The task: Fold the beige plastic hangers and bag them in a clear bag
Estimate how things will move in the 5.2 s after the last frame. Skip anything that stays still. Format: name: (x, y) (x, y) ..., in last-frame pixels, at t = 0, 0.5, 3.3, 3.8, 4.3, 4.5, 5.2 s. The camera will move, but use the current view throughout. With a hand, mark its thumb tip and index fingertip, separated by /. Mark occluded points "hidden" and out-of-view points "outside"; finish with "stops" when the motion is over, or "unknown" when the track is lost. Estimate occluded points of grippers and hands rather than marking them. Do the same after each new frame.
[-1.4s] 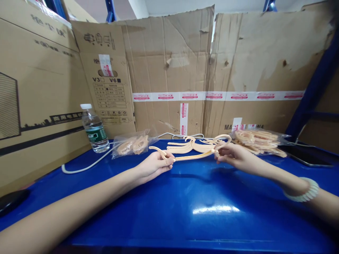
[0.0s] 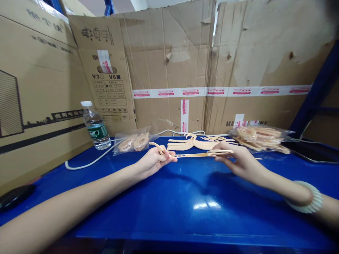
beige plastic hanger: (211, 154) (209, 153) (201, 163) (201, 163) (202, 162) (203, 161) (203, 157)
small beige hanger end hook: (160, 149) (159, 149) (155, 168) (155, 168) (155, 168) (155, 168) (160, 159)
right hand: (216, 156)/(213, 156) (216, 158)/(213, 158) (222, 169)/(217, 170) (226, 167)/(220, 172) (228, 166)/(223, 168) (228, 165)/(225, 168) (226, 163)/(226, 165)

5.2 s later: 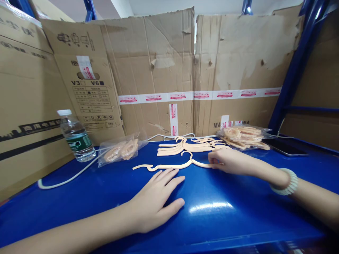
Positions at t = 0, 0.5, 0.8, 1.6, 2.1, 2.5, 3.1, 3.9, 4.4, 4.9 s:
left hand: (183, 202)/(185, 179) (179, 196)/(181, 174) (178, 197)/(181, 174) (179, 197)/(181, 176) (179, 197)/(181, 178) (179, 197)/(181, 178) (178, 196)/(181, 178) (177, 196)/(182, 180) (177, 201)/(189, 191) (178, 201)/(189, 191)
right hand: (214, 165)/(214, 167) (222, 154)/(216, 154) (233, 165)/(227, 160) (227, 162)/(229, 161) (227, 162)/(228, 161) (228, 161)/(226, 160) (228, 161)/(225, 159) (224, 155)/(224, 154) (215, 138)/(212, 140) (202, 141)/(205, 140)

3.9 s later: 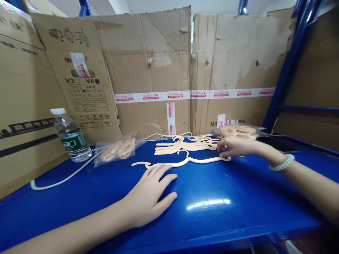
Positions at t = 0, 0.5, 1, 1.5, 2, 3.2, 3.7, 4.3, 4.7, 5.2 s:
beige plastic hanger: (181, 147) (181, 147) (181, 147) (181, 147) (181, 147) (184, 136) (201, 148) (200, 149) (195, 157) (190, 157)
small beige hanger end hook: hidden hidden hidden (202, 135) (178, 150) (141, 155) (143, 160) (146, 161) (142, 161) (135, 160)
left hand: (175, 194)/(179, 178) (174, 199)/(186, 189) (175, 198)/(186, 188) (174, 199)/(186, 189) (175, 178)/(175, 167) (156, 160)/(155, 158) (155, 165)/(149, 167) (157, 168)/(152, 170) (152, 167)/(148, 168) (150, 167)/(143, 166)
right hand: (221, 153)/(220, 152) (212, 137)/(209, 138) (199, 140)/(202, 139) (201, 138)/(202, 138) (179, 151)/(181, 149) (196, 146)/(198, 145) (206, 157)/(209, 157) (207, 158)/(209, 158) (206, 164)/(206, 163) (203, 171)/(205, 171)

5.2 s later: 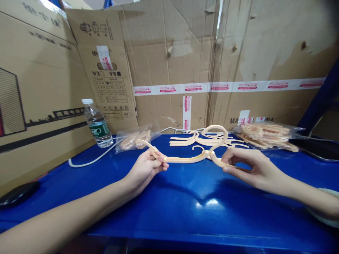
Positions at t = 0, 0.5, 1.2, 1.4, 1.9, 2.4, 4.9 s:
beige plastic hanger: (209, 152) (211, 138) (207, 157) stops
small beige hanger end hook: (154, 150) (159, 149) (160, 161) (156, 160) (161, 157) stops
left hand: (168, 158)/(161, 157) (182, 176)/(180, 176) (185, 196)/(194, 180) (178, 180)/(186, 168) (161, 159)/(165, 155) (156, 155)/(159, 155) (167, 161)/(173, 146)
right hand: (225, 168)/(226, 169) (226, 155)/(220, 151) (228, 163)/(226, 163) (233, 163)/(230, 158) (257, 168)/(248, 158) (255, 165)/(250, 158) unknown

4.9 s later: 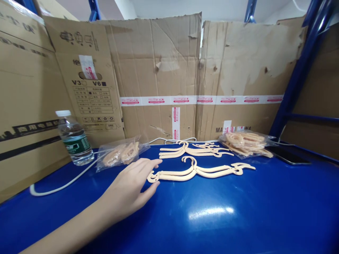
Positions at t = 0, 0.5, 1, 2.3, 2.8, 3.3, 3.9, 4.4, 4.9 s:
beige plastic hanger: (185, 151) (185, 151) (185, 151) (185, 151) (185, 151) (187, 151) (186, 146) (206, 154) (207, 161)
small beige hanger end hook: hidden hidden hidden (209, 144) (181, 152) (161, 172) (138, 163) (143, 167) (150, 172)
left hand: (156, 181)/(163, 163) (156, 179)/(161, 164) (162, 189)/(170, 177) (160, 177)/(164, 176) (167, 182)/(167, 174) (172, 182)/(162, 185) (158, 168)/(156, 165) (158, 171)/(153, 172) (163, 179)/(156, 181)

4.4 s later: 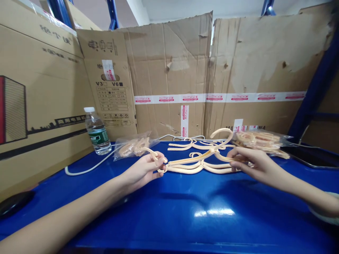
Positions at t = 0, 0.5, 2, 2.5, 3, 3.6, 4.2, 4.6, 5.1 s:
beige plastic hanger: (214, 150) (214, 156) (205, 159) (206, 146) (203, 164) (204, 169) stops
small beige hanger end hook: (154, 155) (160, 160) (152, 160) (150, 160) (149, 179) (156, 171) (156, 172) (159, 173) (163, 174)
left hand: (168, 159)/(163, 161) (171, 166)/(165, 168) (163, 173)/(158, 166) (171, 165)/(164, 166) (180, 212)/(188, 221) (178, 199)/(184, 200) (177, 199)/(186, 198) (170, 182)/(176, 179) (165, 172)/(166, 167)
right hand: (231, 163)/(231, 164) (231, 168)/(229, 168) (228, 176)/(225, 175) (227, 166)/(224, 164) (228, 178)/(225, 177) (229, 178)/(229, 182) (233, 177)/(231, 176) (251, 173)/(239, 160) (254, 183)/(234, 161)

